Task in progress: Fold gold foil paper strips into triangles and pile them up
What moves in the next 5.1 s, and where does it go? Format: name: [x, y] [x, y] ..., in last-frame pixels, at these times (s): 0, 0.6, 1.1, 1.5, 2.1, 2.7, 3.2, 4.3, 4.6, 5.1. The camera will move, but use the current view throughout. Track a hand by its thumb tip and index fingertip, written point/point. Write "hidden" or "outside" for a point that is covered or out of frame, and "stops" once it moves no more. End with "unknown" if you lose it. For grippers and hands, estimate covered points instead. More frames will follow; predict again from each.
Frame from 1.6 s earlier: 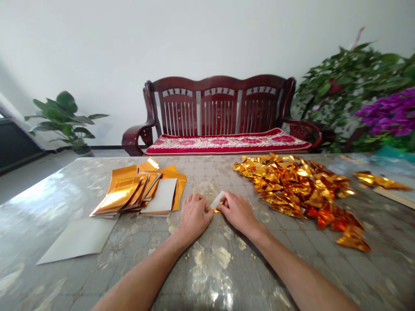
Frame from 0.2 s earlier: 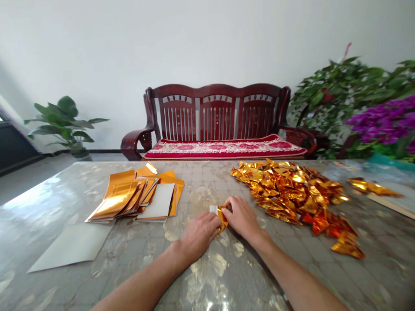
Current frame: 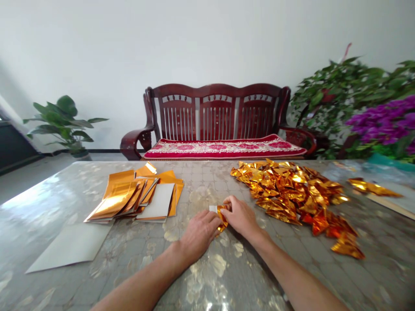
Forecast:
gold foil paper with white backing: [220, 216] [222, 221] [220, 225] [220, 226] [216, 216] [211, 214] stops
left hand: [222, 230]/[222, 228] [221, 236]/[222, 224] [221, 236]/[221, 222] [220, 235]/[220, 223] [211, 227]/[210, 228] [218, 230]/[214, 219] [209, 215]/[208, 222] [210, 222]/[211, 227] stops
right hand: [225, 209]/[225, 204] [224, 212]/[223, 212] [223, 213]/[220, 216] [221, 217]/[221, 220] [225, 215]/[219, 215] [224, 219]/[217, 217] [221, 218]/[219, 218] [220, 224]/[217, 223] stops

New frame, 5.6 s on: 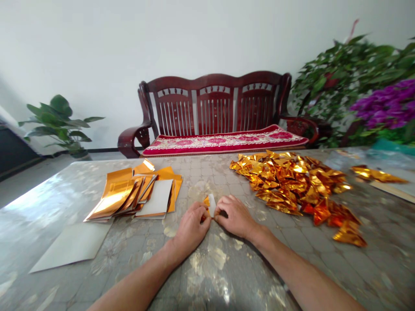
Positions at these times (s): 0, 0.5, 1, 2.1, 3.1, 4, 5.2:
gold foil paper with white backing: [210, 206] [210, 206] [209, 206] [210, 205] [208, 207] [214, 217] [214, 227]
left hand: [207, 217]/[208, 223] [206, 219]/[208, 225] [204, 221]/[208, 222] [208, 218]/[207, 222] [208, 214]/[211, 216] [210, 222]/[210, 223] [208, 210]/[212, 212]

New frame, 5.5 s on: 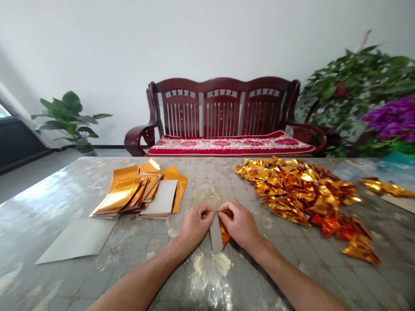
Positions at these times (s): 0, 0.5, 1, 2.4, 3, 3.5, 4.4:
left hand: [211, 213]/[214, 217] [211, 214]/[214, 219] [211, 213]/[213, 218] [211, 214]/[214, 217] [211, 215]/[213, 218] [210, 214]/[210, 219] [213, 230]/[218, 223]
right hand: [222, 212]/[222, 214] [224, 214]/[222, 217] [223, 213]/[219, 218] [229, 220]/[222, 218] [229, 221]/[223, 224] [226, 224]/[222, 228] [226, 228]/[225, 234]

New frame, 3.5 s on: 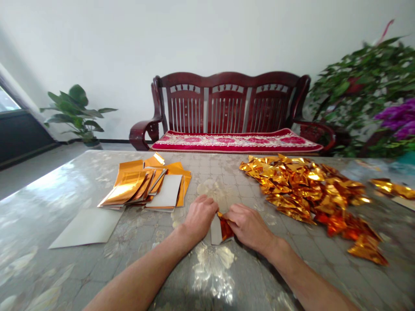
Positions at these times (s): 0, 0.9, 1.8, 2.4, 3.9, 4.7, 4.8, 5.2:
gold foil paper with white backing: [221, 227] [224, 231] [222, 216] [223, 215] [220, 210] [224, 210] [224, 211] [221, 208]
left hand: [214, 209]/[214, 214] [217, 225]/[222, 218] [219, 231]/[221, 227] [221, 221]/[220, 220] [219, 225]/[224, 221] [224, 220]/[221, 212] [224, 219]/[222, 211] [218, 208]/[219, 215]
right hand: [230, 219]/[226, 223] [230, 223]/[229, 229] [235, 217]/[226, 221] [231, 216]/[226, 220] [244, 206]/[231, 205] [234, 207]/[231, 208] [233, 207]/[231, 209] [232, 204]/[229, 204]

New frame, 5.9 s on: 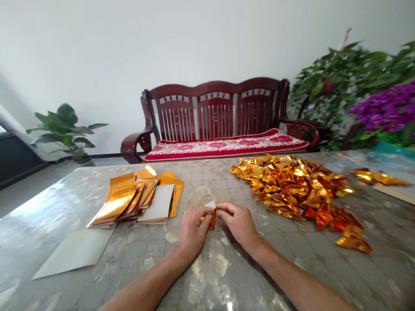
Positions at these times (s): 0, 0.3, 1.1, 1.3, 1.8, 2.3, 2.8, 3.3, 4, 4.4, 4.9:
left hand: [209, 215]/[214, 213] [209, 214]/[213, 212] [208, 214]/[213, 211] [209, 213]/[214, 211] [211, 214]/[215, 213] [213, 216]/[216, 215] [188, 207]/[191, 197] [203, 207]/[199, 205] [204, 207]/[201, 209] [205, 208]/[204, 208] [206, 209]/[205, 207]
right hand: [219, 212]/[213, 207] [218, 210]/[214, 208] [217, 210]/[214, 209] [217, 210]/[212, 207] [218, 212]/[216, 212] [215, 211]/[216, 213] [222, 213]/[220, 210] [222, 211]/[221, 211] [222, 210]/[222, 210] [220, 207]/[222, 206] [219, 209]/[218, 207]

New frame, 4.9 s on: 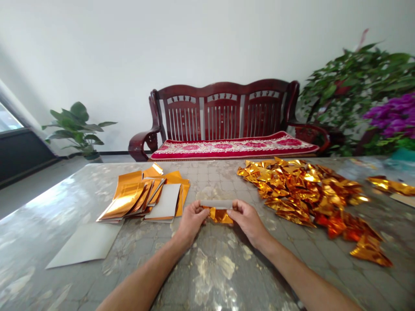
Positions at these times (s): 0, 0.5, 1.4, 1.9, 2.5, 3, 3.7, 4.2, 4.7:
gold foil paper with white backing: [218, 212] [215, 209] [218, 212] [220, 215] [221, 216] [221, 215] [223, 222] [221, 225] [220, 225]
left hand: [213, 210]/[212, 208] [212, 208]/[210, 207] [213, 209]/[209, 209] [213, 211]/[210, 210] [213, 211]/[211, 212] [215, 210]/[212, 212] [208, 223]/[215, 225] [212, 218]/[209, 229] [210, 219]/[208, 228]
right hand: [227, 211]/[225, 208] [226, 212]/[222, 206] [227, 208]/[226, 210] [228, 208]/[226, 205] [232, 210]/[230, 211] [225, 213]/[231, 209] [229, 217]/[235, 217] [233, 221]/[227, 223] [229, 220]/[225, 224]

